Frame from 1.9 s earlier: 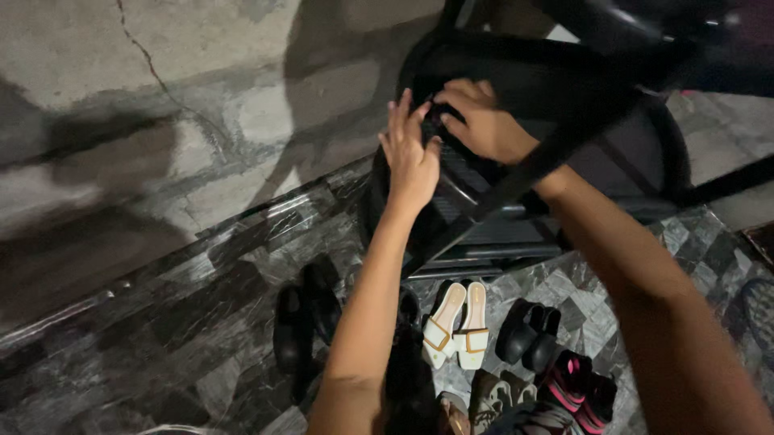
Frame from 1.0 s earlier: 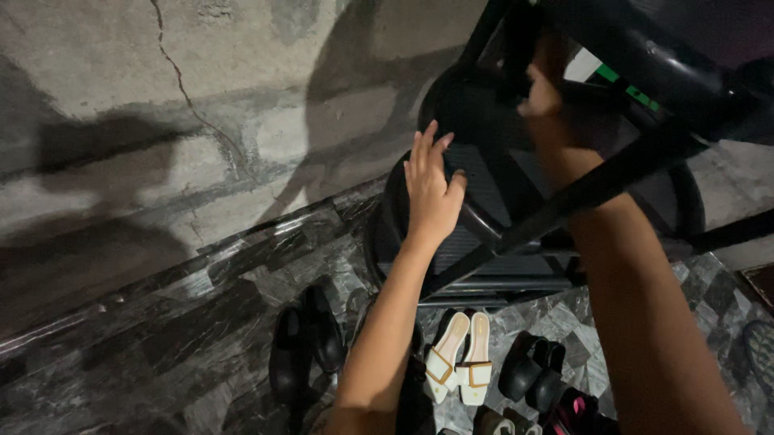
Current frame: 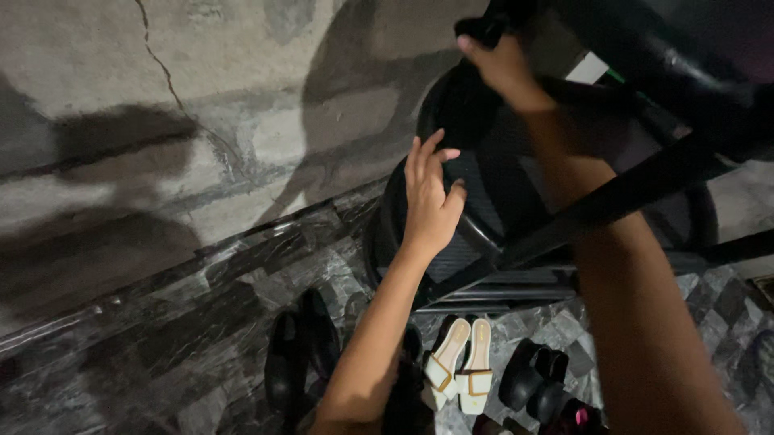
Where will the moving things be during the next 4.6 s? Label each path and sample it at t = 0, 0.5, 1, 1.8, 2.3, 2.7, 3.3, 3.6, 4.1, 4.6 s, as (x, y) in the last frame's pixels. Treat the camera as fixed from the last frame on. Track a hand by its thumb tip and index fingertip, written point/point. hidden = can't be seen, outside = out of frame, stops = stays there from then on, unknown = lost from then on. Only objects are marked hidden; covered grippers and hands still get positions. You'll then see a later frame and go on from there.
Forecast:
black cleaning cloth: (479, 39) (482, 46) (468, 110) (483, 190) (463, 186) (469, 204) (475, 208) (501, 213) (526, 205) (526, 197)
left hand: (458, 185)/(455, 155) (463, 186)/(460, 156) (462, 187)/(448, 144) (440, 184)/(425, 155) (440, 192)/(427, 165) (430, 191)/(419, 166) (432, 194)/(415, 168) (429, 194)/(416, 167) (427, 189)/(414, 166) (560, 274)/(531, 251)
right hand: (466, 44)/(485, 33) (500, 34)/(496, 18) (472, 134)/(462, 97) (490, 202)/(467, 173) (470, 197)/(445, 173) (481, 214)/(452, 178) (489, 234)/(461, 202) (516, 230)/(495, 224) (533, 248)/(517, 231) (534, 233)/(513, 207)

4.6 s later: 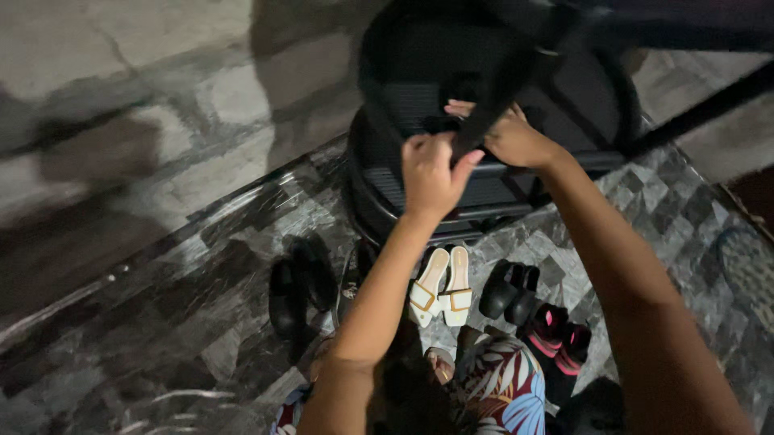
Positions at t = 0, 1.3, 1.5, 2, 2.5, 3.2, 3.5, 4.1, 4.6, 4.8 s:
black cleaning cloth: (460, 101) (520, 131) (517, 120) (541, 102) (471, 111) (497, 94) (466, 89) (466, 104) (487, 114) (487, 114)
black plastic rack tier with four legs: (647, 14) (647, 14) (647, 14) (647, 14) (647, 14) (647, 14) (647, 14) (647, 14) (647, 14) outside
left hand: (481, 153)/(458, 140) (467, 151)/(442, 134) (467, 154)/(441, 136) (462, 150)/(437, 134) (457, 150)/(429, 134) (455, 151)/(429, 131) (450, 151)/(423, 133) (447, 149)/(419, 134) (566, 168)/(577, 152) (612, 167)/(619, 133)
right hand: (472, 134)/(450, 113) (532, 145)/(529, 129) (521, 140)/(512, 113) (550, 116)/(547, 89) (453, 120)/(433, 97) (513, 100)/(499, 75) (471, 112)/(454, 84) (471, 120)/(461, 93) (665, 120)/(704, 117) (650, 111)/(661, 111)

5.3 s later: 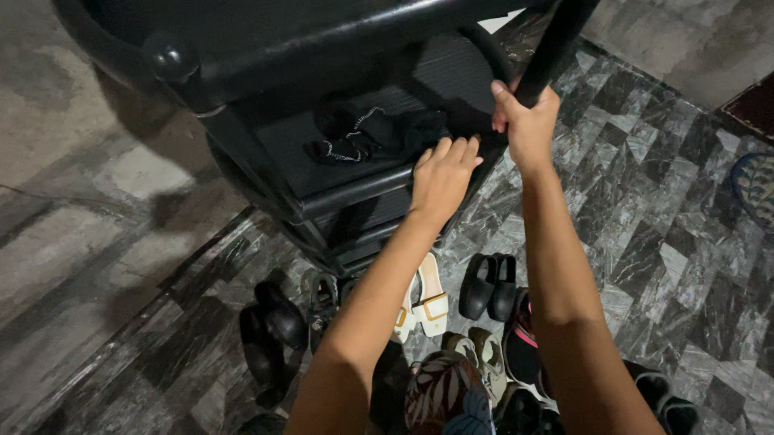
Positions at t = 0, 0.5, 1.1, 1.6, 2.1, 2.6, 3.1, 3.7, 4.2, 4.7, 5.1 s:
black plastic rack tier with four legs: (321, 31) (309, 37) (312, 39) (346, 44) (346, 44) (362, 29) (342, 36) outside outside outside outside
left hand: (480, 162)/(476, 138) (474, 162)/(479, 136) (472, 164)/(482, 136) (395, 195)/(388, 194) (319, 217)/(276, 194) (325, 228)/(280, 201) (309, 227)/(280, 197) (218, 192)/(217, 170) (237, 136)/(203, 98) (233, 129)/(214, 85) (226, 131)/(218, 86)
right hand: (496, 84)/(511, 98) (504, 74)/(510, 83) (508, 87)/(532, 69) (493, 127)/(502, 127) (262, 215)/(265, 180) (223, 192)/(247, 201) (227, 196)/(248, 208) (237, 62)/(239, 85) (219, 11)/(253, 6) (210, 10)/(234, 29) outside

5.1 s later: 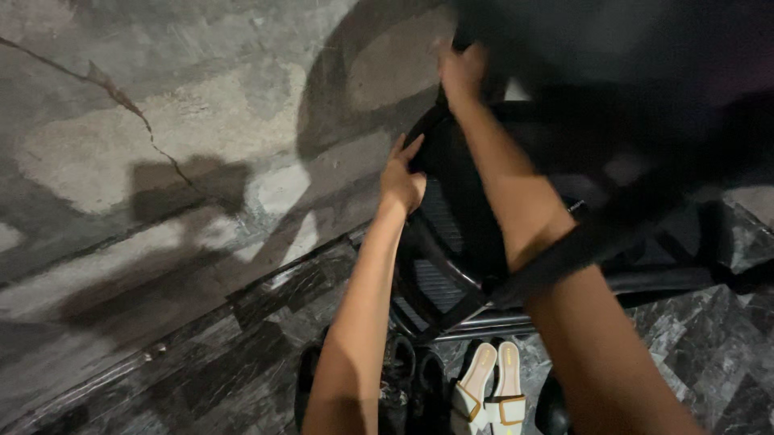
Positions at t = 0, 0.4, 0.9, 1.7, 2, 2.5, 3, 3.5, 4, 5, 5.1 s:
black plastic rack tier with four legs: (653, 65) (694, 59) (678, 77) (637, 70) (611, 75) (540, 86) (518, 88) (485, 95) (642, 101) (755, 17) (723, 18)
left hand: (413, 175)/(424, 134) (418, 176)/(425, 136) (415, 176)/(420, 136) (553, 301)/(492, 223) (655, 286)/(656, 253) (630, 272)/(623, 240) (613, 269)/(608, 239) (620, 263)/(612, 233) (505, 251)/(500, 256) (594, 432)/outside outside
right hand: (441, 40)/(462, 35) (442, 47)/(469, 39) (468, 83)/(474, 89) (595, 114)/(611, 116) (591, 117)/(608, 117) (591, 120)/(609, 118) (583, 122)/(603, 118) (592, 132)/(614, 124) (593, 117)/(616, 103) (619, 102)/(660, 76) (614, 103)/(656, 75)

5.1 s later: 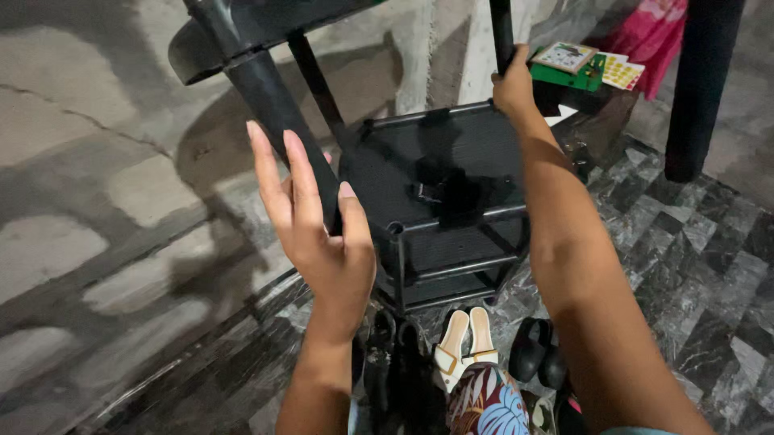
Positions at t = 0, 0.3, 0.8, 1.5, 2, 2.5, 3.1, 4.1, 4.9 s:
black plastic rack tier with four legs: (399, 5) (335, 20) (247, 89) (135, 193) (145, 210) (157, 260) (113, 360) (176, 417) outside
left hand: (342, 187)/(296, 138) (302, 240)/(239, 204) (183, 351)/(83, 344) outside outside outside outside outside outside
right hand: (496, 76)/(515, 49) (472, 84)/(488, 54) (413, 114)/(422, 88) (317, 172)/(320, 149) (297, 206)/(297, 184) (303, 233)/(302, 215) (245, 223)/(243, 229) (267, 358)/(264, 354) (265, 383)/(263, 379)

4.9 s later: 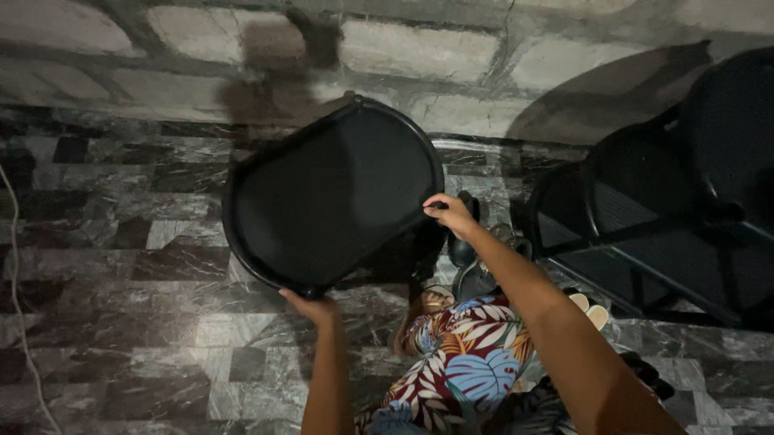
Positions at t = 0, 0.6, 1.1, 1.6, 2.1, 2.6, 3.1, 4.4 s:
black cleaning cloth: outside outside outside outside outside outside outside (699, 194)
left hand: (282, 295)/(289, 272) (294, 284)/(305, 270) (297, 279)/(271, 283) (413, 225)/(411, 220) (502, 208)/(499, 210) (645, 213)/(647, 210) (710, 214)/(659, 182) (714, 228)/(699, 202)
right hand: (425, 211)/(425, 207) (427, 209)/(426, 199) (438, 195)/(438, 187) (478, 179)/(473, 180) (563, 168)/(555, 170) (690, 181)/(684, 180) (769, 195)/outside (686, 200)/(678, 183)

